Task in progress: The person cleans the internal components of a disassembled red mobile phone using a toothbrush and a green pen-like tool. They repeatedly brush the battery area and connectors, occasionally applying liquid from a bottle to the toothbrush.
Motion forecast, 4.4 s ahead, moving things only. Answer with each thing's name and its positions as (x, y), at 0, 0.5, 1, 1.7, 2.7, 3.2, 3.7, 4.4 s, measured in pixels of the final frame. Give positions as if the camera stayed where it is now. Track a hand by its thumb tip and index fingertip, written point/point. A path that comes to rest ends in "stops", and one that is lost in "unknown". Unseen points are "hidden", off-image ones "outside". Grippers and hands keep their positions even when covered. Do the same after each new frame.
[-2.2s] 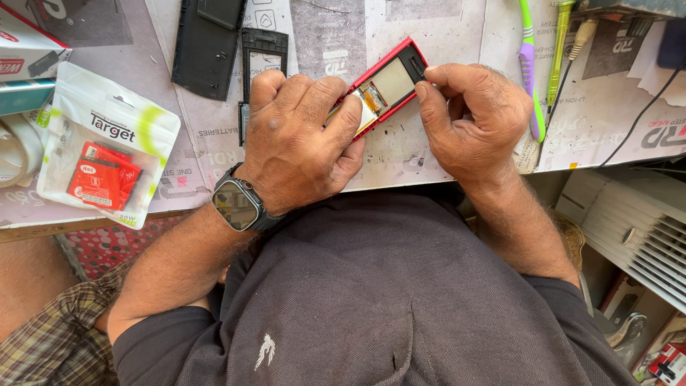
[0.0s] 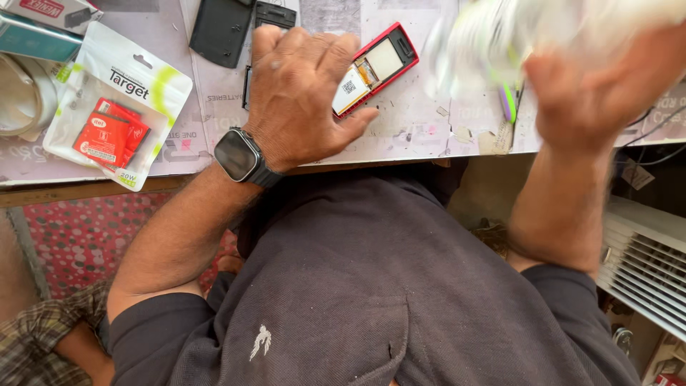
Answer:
red mobile phone body: (371, 73) (394, 82) (394, 82) (394, 82) (394, 82) (394, 82) (376, 80) (381, 66)
green and purple toothbrush: (508, 96) (506, 57) (505, 28) outside outside (484, 81) (427, 110) (418, 105)
clear pump bottle: (504, 41) outside outside outside stops
left hand: (368, 113)/(350, 45) (411, 81)/outside outside outside outside (370, 42)/outside (379, 107)/(359, 39) (387, 102)/(363, 70)

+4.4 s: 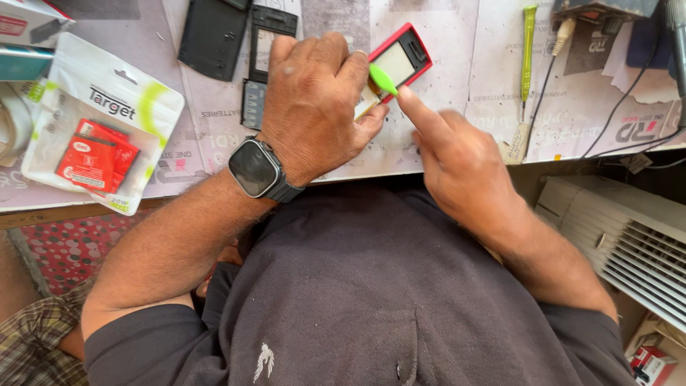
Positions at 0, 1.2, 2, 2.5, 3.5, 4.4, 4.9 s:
red mobile phone body: (383, 74) (382, 78) (379, 80) (378, 79) (388, 106) stops
green and purple toothbrush: (419, 113) (425, 126) (423, 124) (431, 115) (535, 49) outside (620, 60)
left hand: (386, 109)/(362, 76) (385, 112)/(359, 80) (385, 109)/(358, 79) (387, 107)/(355, 80) outside outside outside
right hand: (419, 138)/(406, 94) (423, 141)/(407, 98) (421, 140)/(405, 96) (428, 135)/(416, 93) (516, 75)/outside (476, 18)/outside (605, 78)/outside

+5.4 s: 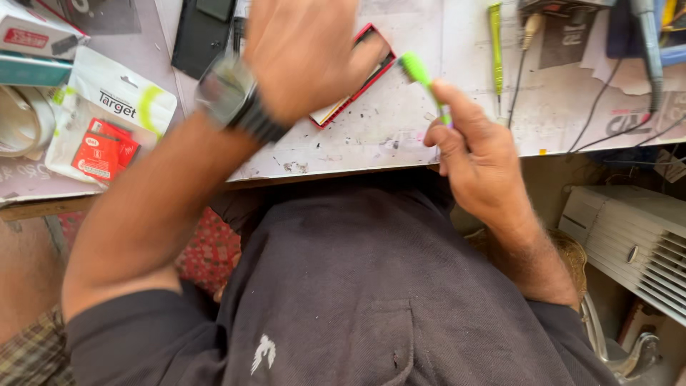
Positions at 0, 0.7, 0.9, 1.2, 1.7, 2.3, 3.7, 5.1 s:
red mobile phone body: (354, 81) (362, 66) (373, 56) (371, 27) outside outside outside (362, 12)
green and purple toothbrush: (443, 110) (429, 104) (470, 108) (462, 98) (441, 24) (418, 21) (417, 25) (422, 53)
right hand: (436, 130)/(441, 83) (425, 121)/(422, 76) (456, 132)/(470, 75) (443, 107)/(446, 68) (428, 33)/outside (416, 35)/(394, 4) (424, 33)/(396, 4) (422, 53)/(403, 28)

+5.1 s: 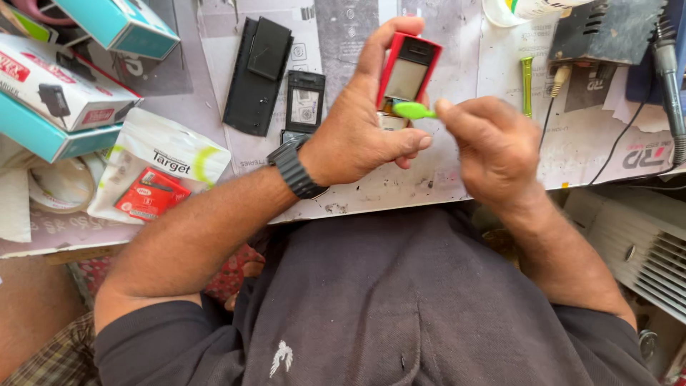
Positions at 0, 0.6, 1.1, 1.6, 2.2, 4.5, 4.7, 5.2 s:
red mobile phone body: (403, 94) (408, 97) (308, 55) (278, 74) (385, 137) (402, 119) stops
green and purple toothbrush: (452, 117) (451, 120) (474, 120) (348, 139) (495, 124) (461, 83) stops
left hand: (426, 137)/(410, 21) (430, 140)/(419, 19) (337, 41)/(340, 54) (255, 41)/(302, 55) (407, 162)/(396, 68) (403, 124)/(420, 85) (408, 120)/(430, 85) (405, 124)/(428, 87)
right hand: (451, 114)/(436, 97) (457, 119)/(438, 104) (439, 120)/(447, 103) (303, 171)/(307, 125) (481, 131)/(482, 109) outside outside outside

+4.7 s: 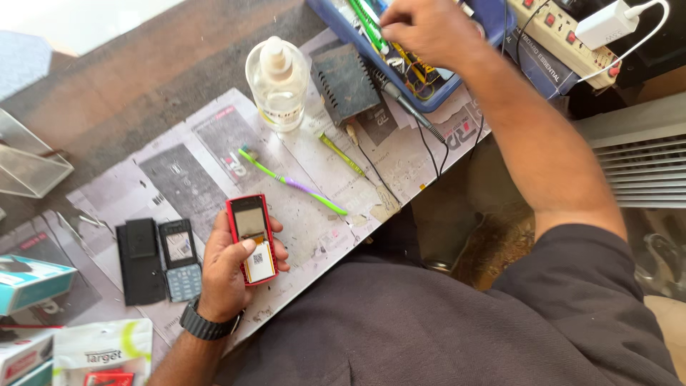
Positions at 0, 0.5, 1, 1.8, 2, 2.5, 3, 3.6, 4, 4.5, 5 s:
red mobile phone body: (253, 239) (253, 241) (242, 246) (239, 247) (239, 246) (238, 246) (238, 243) stops
green utility knife: (367, 25) (362, 17) (326, 72) (238, 206) (247, 228) (246, 237) (199, 257) (210, 251) (224, 242) stops
left hand: (249, 242)/(255, 208) (250, 245)/(257, 208) (238, 267)/(234, 210) (242, 270)/(237, 214) (239, 271)/(235, 213) (236, 273)/(231, 211) (235, 267)/(235, 210) stops
right hand: (387, 35)/(386, 26) (361, 11)/(365, 1) (396, 82)/(383, 82) (297, 193)/(283, 184) (305, 219)/(294, 215) (310, 232)/(300, 226) (281, 251)/(267, 229) (266, 244)/(264, 228) (273, 238)/(271, 225) stops

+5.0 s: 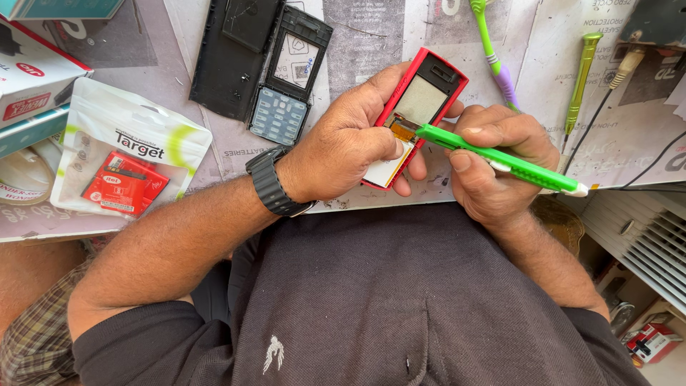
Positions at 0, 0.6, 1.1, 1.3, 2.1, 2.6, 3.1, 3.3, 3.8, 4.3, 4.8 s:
left hand: (392, 149)/(443, 80) (391, 148)/(439, 76) (388, 147)/(435, 70) (388, 145)/(434, 71) (388, 144)/(432, 67) (388, 144)/(432, 67) (392, 142)/(436, 75) (389, 143)/(433, 71) (388, 146)/(431, 68) (391, 144)/(436, 76) (391, 142)/(436, 69)

